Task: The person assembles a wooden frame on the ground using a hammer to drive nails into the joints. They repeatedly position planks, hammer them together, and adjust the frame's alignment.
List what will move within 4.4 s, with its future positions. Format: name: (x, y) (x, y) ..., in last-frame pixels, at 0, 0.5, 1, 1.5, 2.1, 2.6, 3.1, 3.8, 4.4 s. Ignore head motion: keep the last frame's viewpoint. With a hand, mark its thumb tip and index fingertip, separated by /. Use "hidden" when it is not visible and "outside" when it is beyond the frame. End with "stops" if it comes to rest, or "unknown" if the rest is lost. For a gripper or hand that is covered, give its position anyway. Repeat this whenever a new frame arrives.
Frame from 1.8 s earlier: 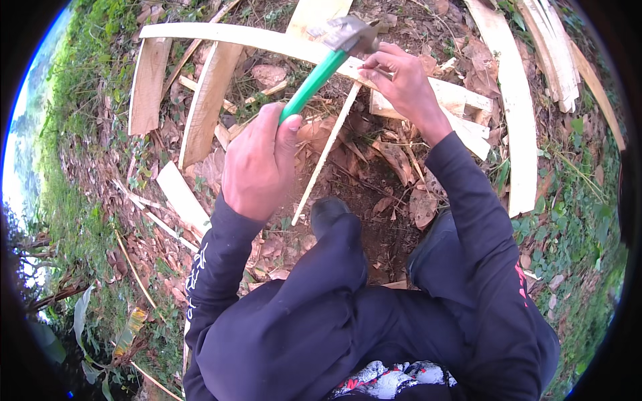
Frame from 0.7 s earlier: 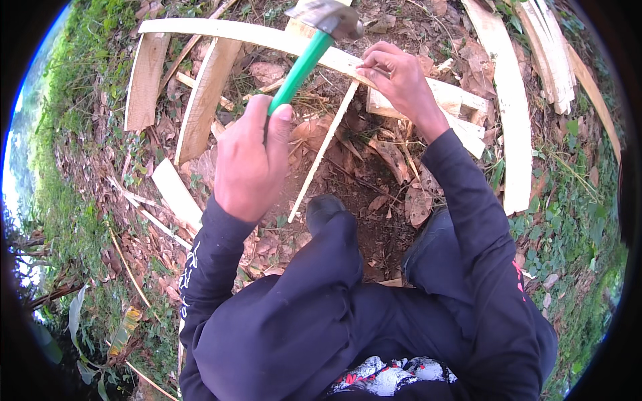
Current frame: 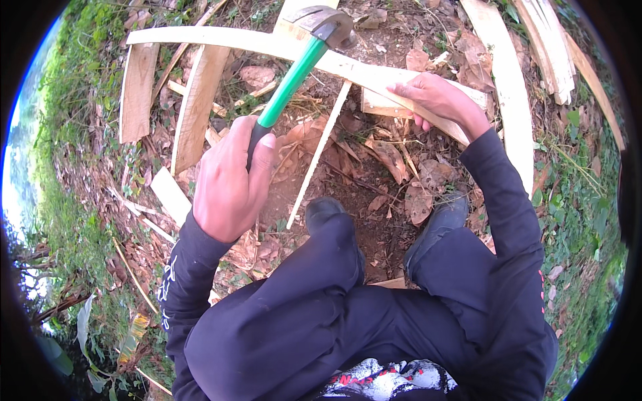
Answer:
green-handled claw hammer: (293, 80) (307, 88) (307, 87) (297, 89) (231, 90) (291, 90) (309, 89) (306, 93) (320, 102)
long wooden rail with two attached boards: (291, 49) (292, 49) (289, 50) (327, 59) (296, 49) (288, 51) (294, 50) stops
left hand: (269, 136)/(261, 127) (282, 138)/(274, 136) (282, 140)/(274, 123) (279, 147)/(271, 131) (248, 155)/(247, 141) (282, 147)/(274, 140) (290, 140)/(283, 132) (288, 135)/(276, 136) (302, 136)/(287, 141)

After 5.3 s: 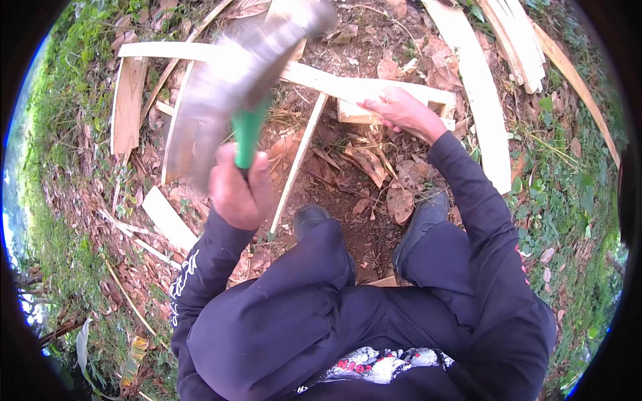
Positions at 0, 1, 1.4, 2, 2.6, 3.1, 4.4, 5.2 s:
green-handled claw hammer: (248, 125) (272, 119) (260, 89) (222, 152) (245, 155) (238, 159) stops
long wooden rail with two attached boards: (293, 72) (308, 80) (259, 60) (307, 29) (304, 17) (289, 32) outside (268, 11)
short rough-edged wooden plank: (298, 160) (298, 160) (298, 160) (298, 160) (298, 160) (308, 150) (301, 155) (304, 158)
left hand: (259, 151)/(254, 152) (279, 144)/(263, 152) (257, 128)/(247, 131) (227, 177)/(232, 184) (254, 175)/(254, 183) (322, 165)/(314, 133) (281, 162)/(305, 157) (314, 235)/(299, 163)
right hand: (362, 104)/(371, 113) (359, 107)/(376, 120) (360, 100)/(376, 115) (397, 77)/(406, 103) (401, 79)/(409, 105) (388, 84)/(403, 114) (392, 18)/(409, 50) (373, 41)/(409, 72)

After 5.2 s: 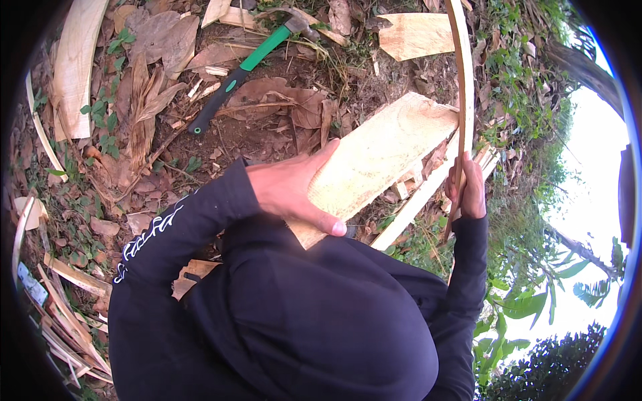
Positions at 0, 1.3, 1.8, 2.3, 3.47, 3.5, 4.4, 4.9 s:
green-handled claw hammer: (257, 56) (257, 56) (257, 56) (257, 56) (257, 56) (257, 56) (479, 83) (480, 109)
long wooden rail with two attached boards: (461, 40) (463, 52) (431, 35) (434, 40) (430, 42) (430, 40) (431, 34) (432, 32)
short rough-edged wooden plank: (376, 160) (360, 114) (370, 111) (372, 110) (356, 121) stops
left hand: (334, 234)/(334, 138) (275, 151)/(310, 120) (298, 146)/(331, 117) (302, 146)/(333, 118) (289, 105)/(277, 78) (278, 97)/(265, 69) (465, 100)/(465, 65) (466, 122)/(455, 98)
right hand: (471, 149)/(458, 177) (466, 148)/(461, 176) (434, 141)/(430, 164) (439, 139)/(433, 157) (433, 139)/(430, 160) (433, 140)/(430, 161) (432, 136)/(425, 151) (430, 137)/(423, 151)

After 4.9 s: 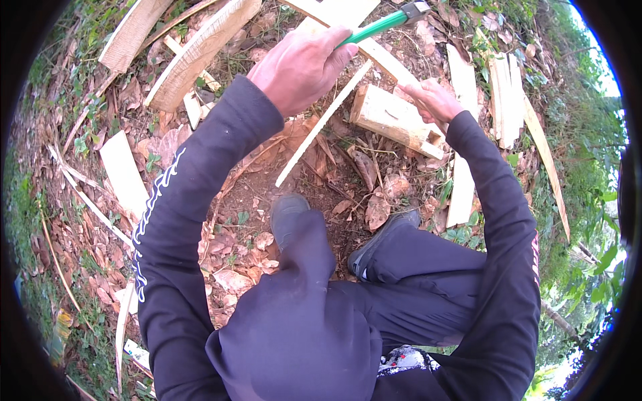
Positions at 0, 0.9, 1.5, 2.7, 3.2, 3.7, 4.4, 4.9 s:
green-handled claw hammer: (369, 31) (364, 43) (357, 54) (307, 141) (317, 87) (308, 105) (315, 108) (319, 108)
long wooden rail with two attached boards: (323, 14) (328, 19) (328, 19) (329, 21) (321, 18) (328, 19) (352, 32) (376, 54)
short rough-edged wooden plank: (323, 120) (323, 120) (323, 120) (316, 106) (320, 114) (330, 97) (341, 99) (340, 102)
left hand: (358, 53)/(344, 45) (352, 60)/(344, 52) (345, 70)/(339, 59) (285, 161)/(285, 139) (304, 105)/(296, 102) (312, 136)/(299, 124) (323, 140)/(309, 130) (326, 140)/(311, 132)

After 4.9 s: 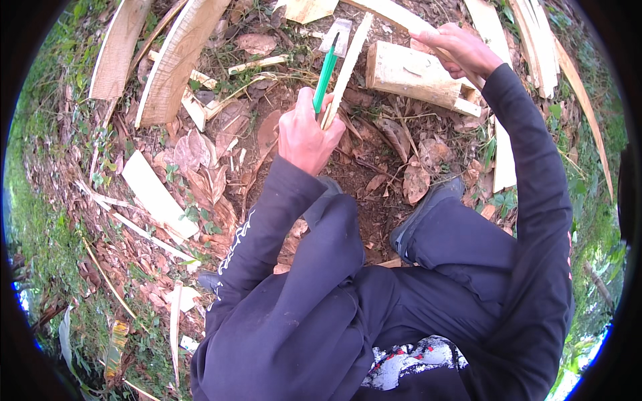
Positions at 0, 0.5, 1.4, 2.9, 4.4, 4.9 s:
green-handled claw hammer: (324, 80) (323, 80) outside (275, 8) outside outside
long wooden rail with two attached boards: (376, 5) (376, 7) (376, 7) outside outside outside
short rough-edged wooden plank: (347, 68) (346, 70) (333, 103) stops
left hand: (339, 115)/(320, 109) (339, 115)/(320, 110) (368, 12)/outside outside (336, 37)/(333, 30) (319, 22)/(312, 14)
right hand: (416, 37)/(434, 53) (414, 38)/(430, 55) (415, 39)/(434, 58) (443, 49)/(444, 58) (443, 51)/(451, 72) (442, 53)/(451, 72)

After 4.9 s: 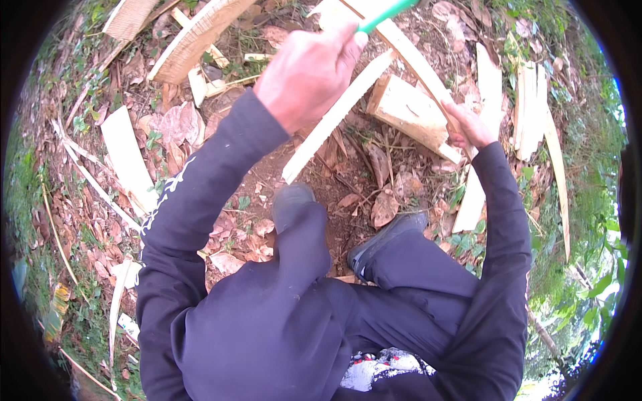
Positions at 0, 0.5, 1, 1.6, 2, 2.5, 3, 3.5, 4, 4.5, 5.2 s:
green-handled claw hammer: (386, 13) (431, 35) (420, 14) (413, 28) (409, 4) (390, 43) (418, 21) (430, 6) (406, 45) (365, 65) (267, 155)
long wooden rail with two attached boards: (359, 7) (352, 5) outside outside outside outside outside outside outside outside (327, 11)
short rough-edged wooden plank: (336, 114) (336, 114) (336, 114) (336, 114) (336, 114) (336, 114) (336, 114) (336, 114) (336, 114) (336, 114) (321, 115)
left hand: (363, 45)/(355, 35) (394, 64)/(400, 37) (393, 39)/(388, 24) (387, 44)/(386, 24) (381, 38)/(377, 20) (375, 62)/(365, 51) (386, 57)/(368, 62) (406, 32)/(384, 35) (381, 64)/(355, 64) (349, 83)/(325, 83) (267, 177)/(260, 163)
right hand: (444, 101)/(445, 119) (441, 100)/(444, 121) (441, 103)/(441, 120) (440, 98)/(437, 112) (436, 104)/(435, 117) (434, 106)/(431, 116) (433, 103)/(433, 116) (435, 104)/(430, 115) (433, 106)/(427, 120) (429, 110)/(423, 116) (414, 145)/(425, 129)

